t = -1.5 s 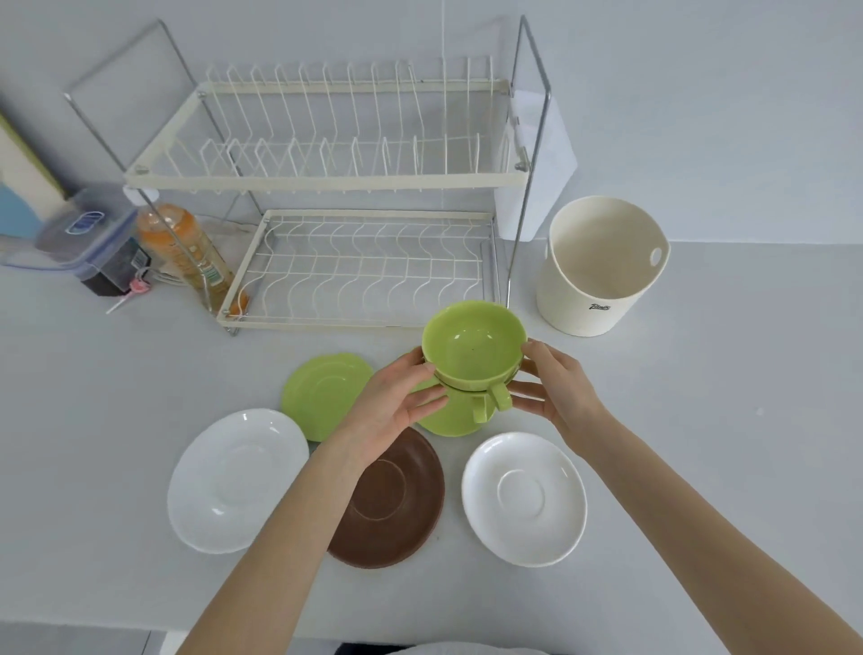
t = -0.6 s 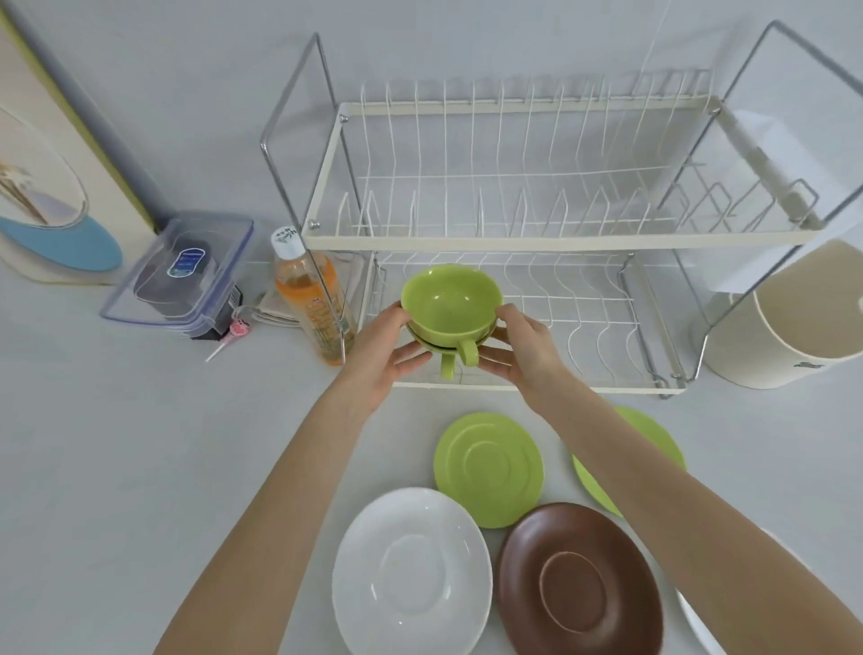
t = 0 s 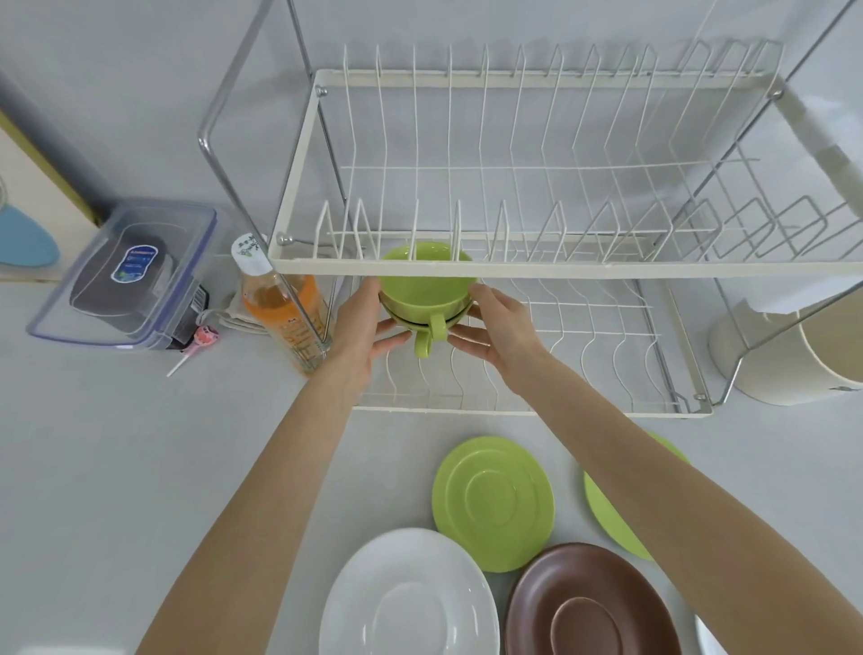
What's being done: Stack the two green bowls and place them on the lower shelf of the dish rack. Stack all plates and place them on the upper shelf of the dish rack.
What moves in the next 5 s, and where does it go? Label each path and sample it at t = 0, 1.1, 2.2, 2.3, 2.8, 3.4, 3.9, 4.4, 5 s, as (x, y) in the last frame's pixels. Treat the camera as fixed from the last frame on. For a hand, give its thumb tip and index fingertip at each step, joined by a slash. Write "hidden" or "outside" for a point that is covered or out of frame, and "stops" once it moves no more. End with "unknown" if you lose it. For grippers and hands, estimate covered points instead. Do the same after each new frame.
large white plate: (410, 619) (410, 619) (423, 638) (436, 638) (583, 649) (595, 645) (590, 639) stops
small white plate: (707, 639) (707, 639) (707, 639) (707, 639) (707, 639) (707, 639) (707, 639) (773, 647) outside
left hand: (383, 271)/(399, 274) (406, 410)/(405, 384) (361, 579)/(371, 548) (374, 578)/(380, 552) (510, 589)/(506, 570) (524, 585)/(512, 568) (525, 609)/(510, 570) stops
right hand: (469, 290)/(457, 290) (514, 422)/(501, 390) (486, 565)/(482, 559) (500, 559)/(499, 558) (632, 568)/(629, 566) (643, 566)/(632, 548) (680, 578)/(660, 549) (746, 574)/(725, 554) (761, 578)/(738, 557)

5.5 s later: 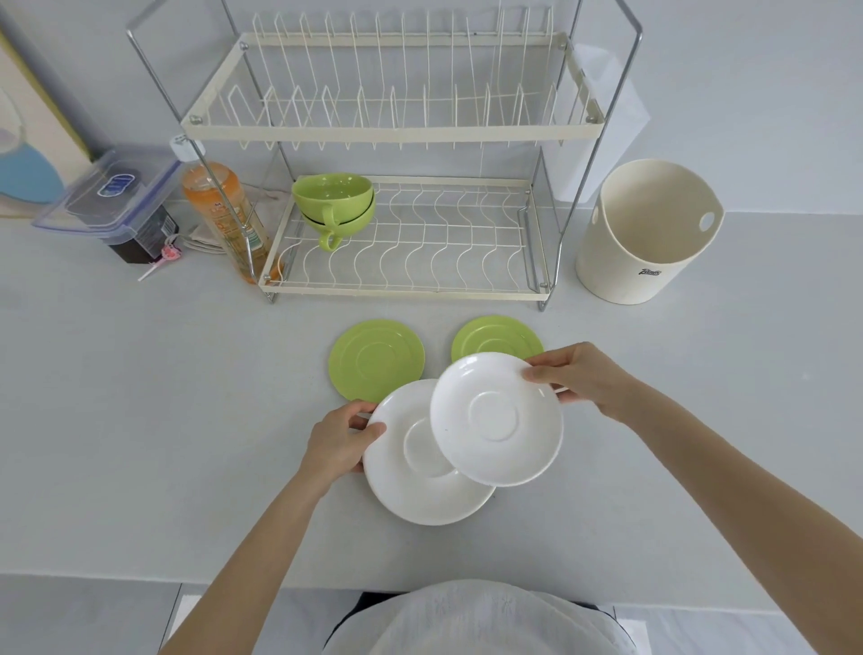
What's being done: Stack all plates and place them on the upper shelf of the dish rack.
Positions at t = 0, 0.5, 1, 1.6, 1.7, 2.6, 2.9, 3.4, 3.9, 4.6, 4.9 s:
large white plate: (426, 454) (416, 500) (430, 518) stops
small white plate: (496, 419) (446, 433) (430, 442) (418, 498) stops
green saucer: (496, 340) (496, 340) (496, 340) (499, 358) (499, 359) (473, 349) (452, 408) (440, 436) (431, 443) stops
green saucer: (376, 361) (376, 361) (376, 361) (376, 361) (376, 361) (376, 361) (376, 361) (376, 361) (376, 361) (375, 359) (385, 330)
right hand: (520, 378)/(512, 369) (488, 390)/(484, 387) (466, 395)/(474, 386) (535, 358)/(547, 354) (534, 363)/(542, 360) (517, 356)/(516, 354) (496, 399)/(493, 397) (480, 416)/(476, 407) (450, 359)/(451, 363) (411, 356)/(418, 348) (427, 331)/(435, 324)

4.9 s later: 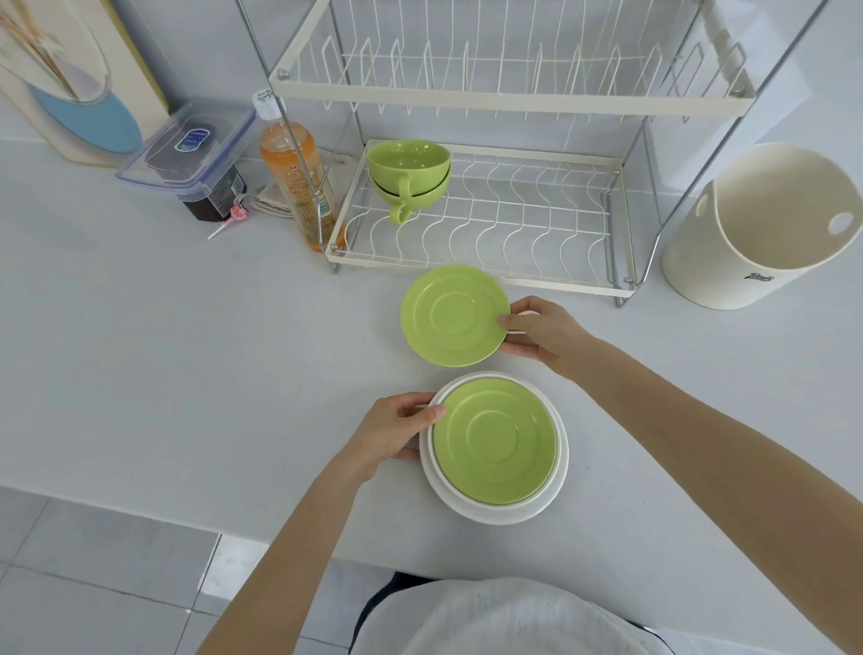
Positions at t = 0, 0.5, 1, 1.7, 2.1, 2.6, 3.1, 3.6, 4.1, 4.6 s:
large white plate: (494, 516) (490, 515) (490, 515) (487, 515) (486, 513) (496, 506) (523, 439) (565, 265) (591, 34) outside
brown plate: hidden hidden hidden hidden hidden hidden hidden (568, 283) (589, 59) (541, 16)
small white plate: (494, 506) (494, 506) (494, 506) (494, 506) (496, 518) (508, 519) (560, 477) (696, 207) outside outside
green saucer: (494, 439) (494, 439) (494, 439) hidden hidden (494, 494) (524, 426) (572, 237) outside outside
green saucer: (454, 315) (516, 404) (503, 433) (491, 438) (490, 438) (499, 430) (531, 354) (593, 129) outside outside
left hand: (444, 402)/(448, 392) (443, 402)/(447, 391) (440, 400)/(444, 393) (445, 406)/(449, 393) (443, 412)/(450, 410) (448, 407)/(454, 405) (464, 319)/(473, 328) (492, 101)/(497, 124) outside outside
right hand: (498, 320)/(509, 314) (561, 394)/(567, 392) (551, 415)/(549, 409) (541, 420)/(553, 396) (540, 429)/(543, 422) (554, 421)/(547, 419) (605, 332)/(589, 343) (703, 101)/(670, 158) outside outside

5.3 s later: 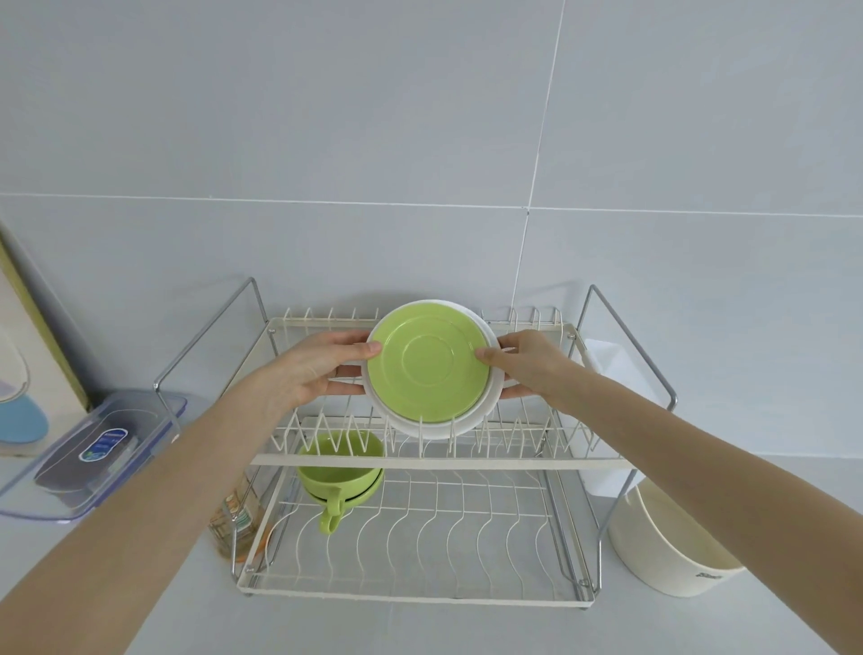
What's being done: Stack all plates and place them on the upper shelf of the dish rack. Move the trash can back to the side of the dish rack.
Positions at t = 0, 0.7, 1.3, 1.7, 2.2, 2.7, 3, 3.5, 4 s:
large white plate: (434, 431) (435, 315) (496, 363) stops
green saucer: (429, 362) (432, 376) (444, 380) stops
cream trash can: (670, 543) (670, 543) (670, 543) (670, 543) (670, 543) (670, 543) (699, 513) (717, 518) (767, 626)
left hand: (384, 350)/(390, 340) (383, 353)/(368, 330) (481, 382)/(467, 311) (727, 400)/(698, 311) (851, 499)/(814, 415) (709, 539)/(660, 494) (676, 525)/(631, 491) (667, 518)/(652, 494) (695, 623)/(680, 599)
right hand: (477, 354)/(477, 357) (480, 366)/(497, 331) (588, 403)/(591, 318) (796, 435)/(791, 341) outside (797, 511)/(788, 470) (771, 503)/(749, 488) (792, 509)/(763, 503) (861, 612)/(822, 604)

